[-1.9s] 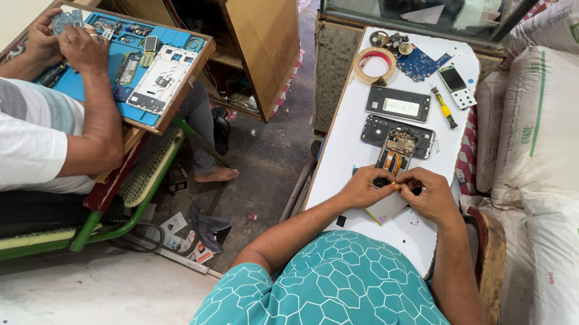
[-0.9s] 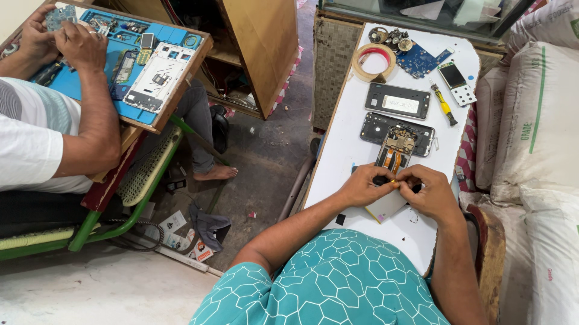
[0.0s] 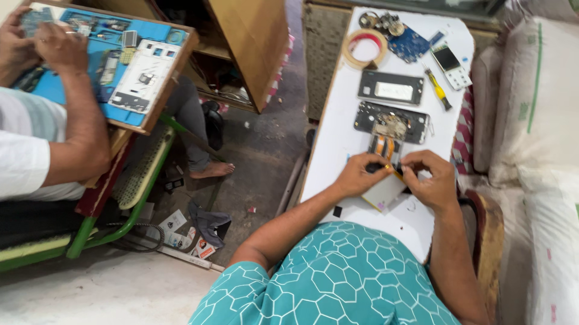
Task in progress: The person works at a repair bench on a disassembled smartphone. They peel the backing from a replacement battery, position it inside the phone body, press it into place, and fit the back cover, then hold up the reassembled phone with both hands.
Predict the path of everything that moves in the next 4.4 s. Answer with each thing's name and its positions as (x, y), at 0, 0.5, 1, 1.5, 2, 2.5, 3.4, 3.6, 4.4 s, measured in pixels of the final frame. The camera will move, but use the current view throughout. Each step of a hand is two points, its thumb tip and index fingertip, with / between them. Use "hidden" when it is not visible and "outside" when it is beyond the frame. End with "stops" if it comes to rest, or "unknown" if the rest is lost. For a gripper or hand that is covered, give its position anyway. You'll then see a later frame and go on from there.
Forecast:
silver phone battery with yellow edges: (384, 190) (377, 186) (371, 181) (371, 180) (380, 174) (392, 176) (409, 184) stops
open phone body with exposed circuit board: (386, 144) (372, 143) (368, 141) (367, 139) (367, 135) (370, 140) (378, 148) (380, 149) (383, 150)
left hand: (391, 171)/(390, 165) (379, 165)/(379, 162) (370, 159)/(374, 158) (371, 156)/(375, 155) (379, 154)/(380, 153) (381, 160)/(383, 156) (387, 171)/(388, 168) (387, 171)/(388, 169) (390, 174)/(390, 173)
right hand: (404, 166)/(404, 159) (426, 159)/(423, 158) (419, 163)/(416, 161) (414, 163)/(414, 161) (393, 175)/(401, 164) (402, 170)/(397, 170) (409, 187)/(409, 180) stops

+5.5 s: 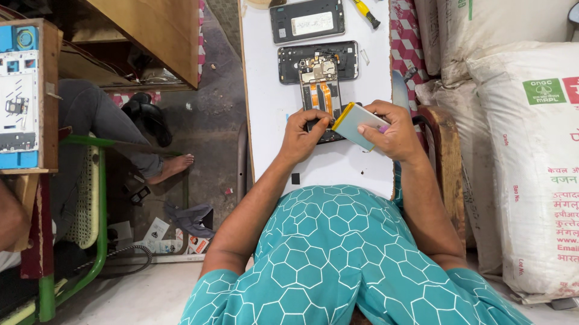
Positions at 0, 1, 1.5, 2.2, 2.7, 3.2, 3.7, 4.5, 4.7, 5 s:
silver phone battery with yellow edges: (360, 126) (357, 129) (403, 97) (380, 92) (369, 90) (372, 82) (351, 92) (347, 97) (346, 97) (345, 101)
open phone body with exposed circuit board: (321, 97) (322, 99) (320, 97) (332, 87) (337, 88) (335, 85) (345, 84) (344, 88) (343, 89) (343, 94)
left hand: (328, 119)/(331, 121) (328, 120)/(330, 123) (324, 115)/(298, 77) (325, 91)/(321, 74) (329, 91)/(325, 74) (331, 109)/(317, 67) (338, 119)/(324, 69) (340, 110)/(325, 74) stops
right hand: (361, 130)/(359, 119) (360, 132)/(357, 121) (420, 93)/(400, 73) (388, 91)/(391, 80) (378, 88)/(377, 73) (376, 93)/(383, 63) (357, 100)/(358, 75) (350, 100)/(363, 69) (350, 101)/(366, 71) (350, 101)/(359, 81)

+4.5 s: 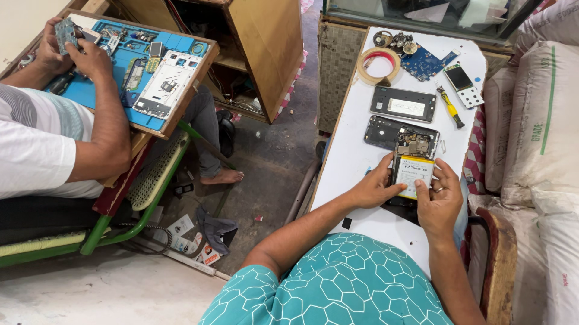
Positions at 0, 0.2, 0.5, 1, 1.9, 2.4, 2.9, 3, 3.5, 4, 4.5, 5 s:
silver phone battery with yellow edges: (414, 177) (413, 177) (410, 180) (405, 181) (402, 181) (399, 181) (400, 183) (401, 183) (401, 183) (400, 184) (403, 187) (404, 188)
open phone body with exposed circuit board: (413, 169) (412, 169) (410, 173) (406, 174) (404, 175) (400, 175) (402, 176) (402, 176) (403, 176) (401, 177) (405, 181) (406, 182)
left hand: (403, 186)/(399, 152) (404, 185)/(400, 150) (405, 187)/(400, 153) (400, 191)/(398, 156) (399, 189)/(395, 156) (397, 186)/(395, 157) (397, 190)/(395, 159) (398, 191)/(395, 159) (398, 193)/(396, 161) (396, 184)/(394, 159) (399, 189)/(399, 163) (399, 190)/(399, 163)
right hand: (418, 180)/(438, 160) (417, 181)/(438, 162) (416, 182)/(429, 169) (411, 184)/(426, 171) (416, 183)/(425, 171) (416, 184)/(422, 170) (416, 185)/(424, 171) (416, 185)/(424, 171) (415, 183)/(424, 170) (414, 184)/(423, 170) (412, 176)/(427, 165) (414, 175)/(420, 165)

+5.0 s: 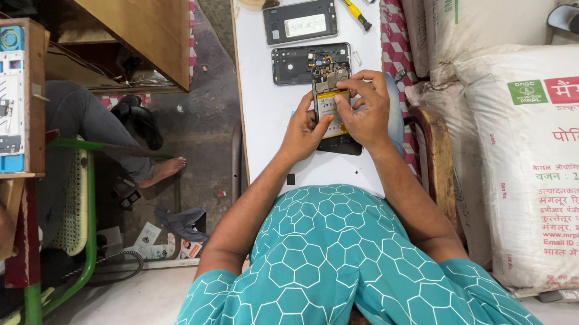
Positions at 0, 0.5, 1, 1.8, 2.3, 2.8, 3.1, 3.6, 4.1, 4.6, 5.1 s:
left hand: (330, 118)/(321, 89) (331, 118)/(321, 89) (332, 119)/(321, 90) (336, 113)/(326, 81) (332, 111)/(323, 83) (332, 108)/(323, 77) (329, 105)/(324, 78) (331, 107)/(325, 80) (331, 114)/(323, 88) stops
right hand: (338, 97)/(339, 85) (341, 92)/(347, 75) (337, 96)/(349, 82) (343, 89)/(352, 75) (348, 90)/(349, 82) (351, 88)/(349, 80) (349, 88)/(347, 83) (350, 91)/(346, 86) (347, 93)/(352, 85) (344, 96)/(343, 83) (344, 95)/(344, 86)

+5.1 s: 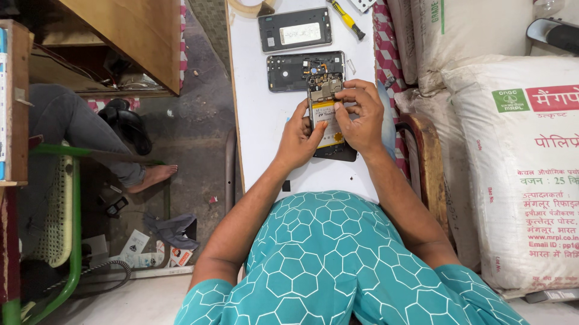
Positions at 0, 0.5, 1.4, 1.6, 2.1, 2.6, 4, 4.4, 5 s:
right hand: (337, 103)/(337, 95) (332, 108)/(343, 93) (332, 99)/(345, 101) (336, 99)/(349, 95) (338, 87)/(349, 71) (341, 97)/(347, 82) (342, 101)/(349, 84) (341, 102)/(349, 88) (341, 106)/(341, 87)

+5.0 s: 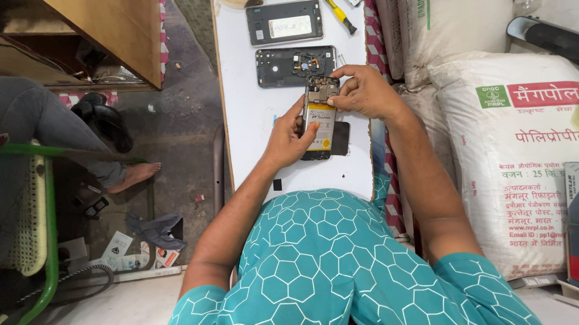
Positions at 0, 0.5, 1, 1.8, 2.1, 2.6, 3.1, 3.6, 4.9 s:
right hand: (331, 102)/(330, 83) (336, 99)/(331, 78) (333, 105)/(331, 87) (337, 103)/(339, 90) (329, 107)/(329, 98) stops

